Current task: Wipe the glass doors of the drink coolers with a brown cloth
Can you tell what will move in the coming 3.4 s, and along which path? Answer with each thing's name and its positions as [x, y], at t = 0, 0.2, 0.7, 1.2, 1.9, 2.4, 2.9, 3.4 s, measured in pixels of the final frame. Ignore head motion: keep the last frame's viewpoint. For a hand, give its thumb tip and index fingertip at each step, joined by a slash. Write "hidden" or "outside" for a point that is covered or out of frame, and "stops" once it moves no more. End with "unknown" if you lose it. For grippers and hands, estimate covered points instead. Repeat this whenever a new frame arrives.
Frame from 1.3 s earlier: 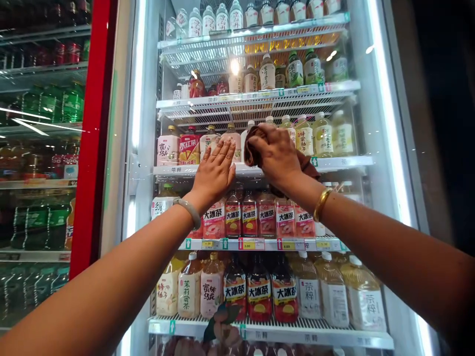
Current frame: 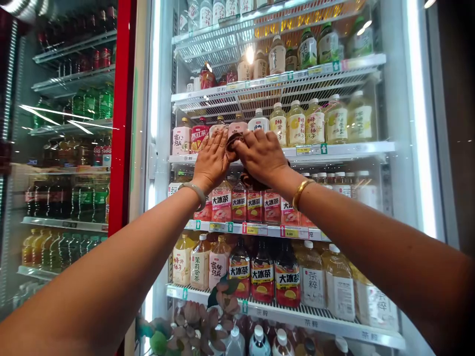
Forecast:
brown cloth: [243, 156] [231, 139] [218, 150] [213, 149] [221, 150] [204, 153] [192, 151] [190, 164]
left hand: [228, 152]/[227, 131] [226, 152]/[224, 131] [211, 155]/[208, 133] [205, 158]/[204, 138] [193, 161]/[189, 141] [189, 165]/[183, 145] [179, 175]/[177, 156] [179, 175]/[175, 157]
right hand: [244, 147]/[235, 138] [228, 139]/[222, 127] [217, 145]/[212, 141] [207, 147]/[200, 137] [209, 140]/[209, 138] [198, 144]/[200, 144] [186, 144]/[187, 145] [190, 159]/[190, 157]

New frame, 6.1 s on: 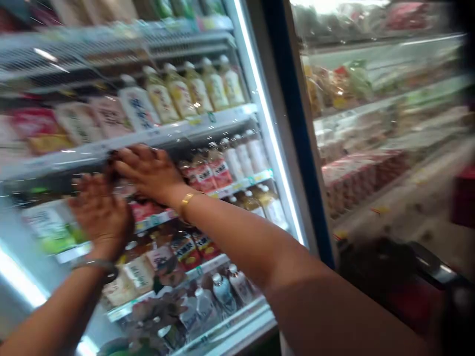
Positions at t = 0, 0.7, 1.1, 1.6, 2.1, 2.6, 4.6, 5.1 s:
brown cloth: [122, 173] [152, 185] [157, 169] [163, 177] [173, 185] [182, 181] hidden hidden
left hand: [124, 196]/[103, 172] [123, 194]/[95, 176] [155, 175]/[134, 152] [160, 178]/[142, 155] [163, 179]/[145, 156] [170, 181]/[154, 159] unknown
right hand: [132, 182]/[112, 170] [156, 185]/[148, 181] [160, 168]/[155, 160] [163, 174]/[165, 171] [176, 182]/[176, 179] [181, 177]/[182, 174] unknown

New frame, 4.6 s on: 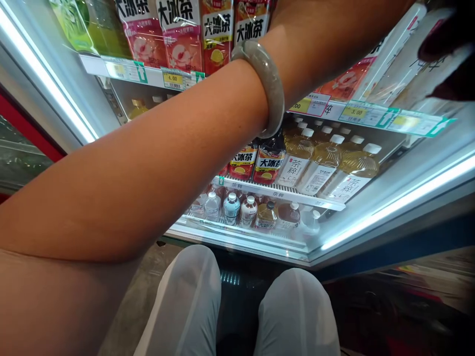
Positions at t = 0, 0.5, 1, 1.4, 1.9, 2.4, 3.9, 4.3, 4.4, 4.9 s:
brown cloth: hidden hidden outside hidden outside outside outside [447, 112] [429, 98] [340, 61]

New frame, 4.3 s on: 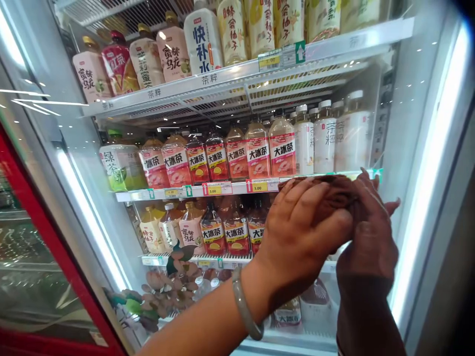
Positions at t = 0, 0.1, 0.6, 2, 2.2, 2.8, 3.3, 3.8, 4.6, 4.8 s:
brown cloth: [334, 198] [314, 193] [249, 188] [215, 194] [209, 218] [207, 223] [186, 216] [165, 209] [147, 217] [125, 215]
left hand: [336, 220]/[341, 207] [312, 211]/[319, 196] [258, 204]/[262, 184] [193, 237]/[185, 205] [160, 232]/[152, 202] [163, 231]/[139, 199] [165, 225]/[142, 199] [152, 226]/[131, 199] [123, 232]/[110, 203] [121, 232]/[107, 203]
right hand: [355, 222]/[357, 183] [346, 221]/[343, 185] [333, 217]/[331, 188] [220, 219]/[220, 198] [218, 230]/[209, 221] [206, 231]/[202, 221] [186, 223]/[183, 213] [166, 217]/[162, 205] [148, 223]/[143, 214] [131, 225]/[130, 215]

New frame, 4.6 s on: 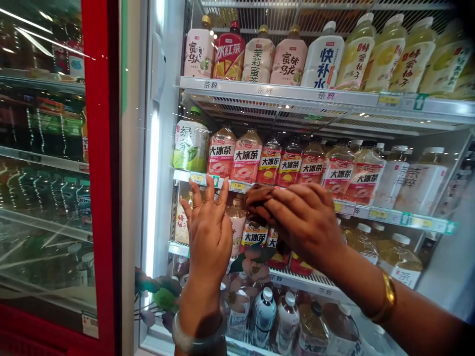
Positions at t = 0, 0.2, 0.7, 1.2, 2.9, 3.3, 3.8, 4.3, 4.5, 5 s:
brown cloth: [263, 205] [241, 197] [220, 196] [244, 202] [413, 236] [411, 241] [444, 245] [449, 245] [399, 242] [416, 246]
left hand: [221, 212]/[227, 180] [216, 211]/[218, 179] [210, 214]/[207, 179] [236, 210]/[232, 179] [339, 243]/[348, 213] [342, 243]/[355, 214] [348, 246]/[369, 217] [356, 251]/[379, 222] [360, 253]/[383, 222] [370, 255]/[391, 226]
right hand: [263, 211]/[261, 201] [247, 208]/[246, 197] [221, 211]/[216, 201] [246, 222]/[242, 210] [378, 242]/[396, 238] [389, 246]/[405, 241] [423, 249]/[447, 242] [424, 249]/[451, 243] [401, 251]/[414, 246] [414, 253]/[430, 246]

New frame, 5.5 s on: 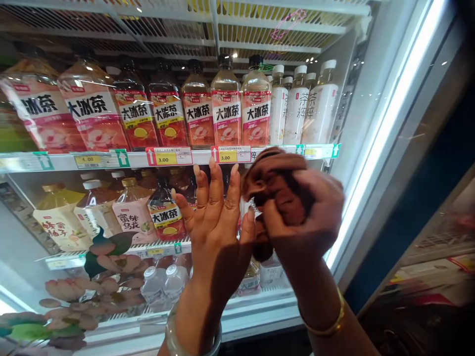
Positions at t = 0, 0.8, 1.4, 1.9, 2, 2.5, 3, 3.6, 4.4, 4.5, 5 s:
brown cloth: [275, 188] [341, 175] [339, 175] [335, 187] [342, 188] [356, 192] [339, 195] [283, 203] [256, 204] [235, 210] [257, 202]
left hand: [243, 212]/[237, 170] [255, 214]/[249, 172] unknown
right hand: [276, 195]/[294, 172] [332, 178]/[354, 160] [329, 180]/[352, 160] [333, 188]/[349, 173] [337, 192]/[354, 178] [348, 196]/[368, 181] [331, 201]/[346, 184] [291, 208]/[299, 194] [255, 219]/[258, 202] [241, 224]/[244, 206] [257, 217]/[263, 201]

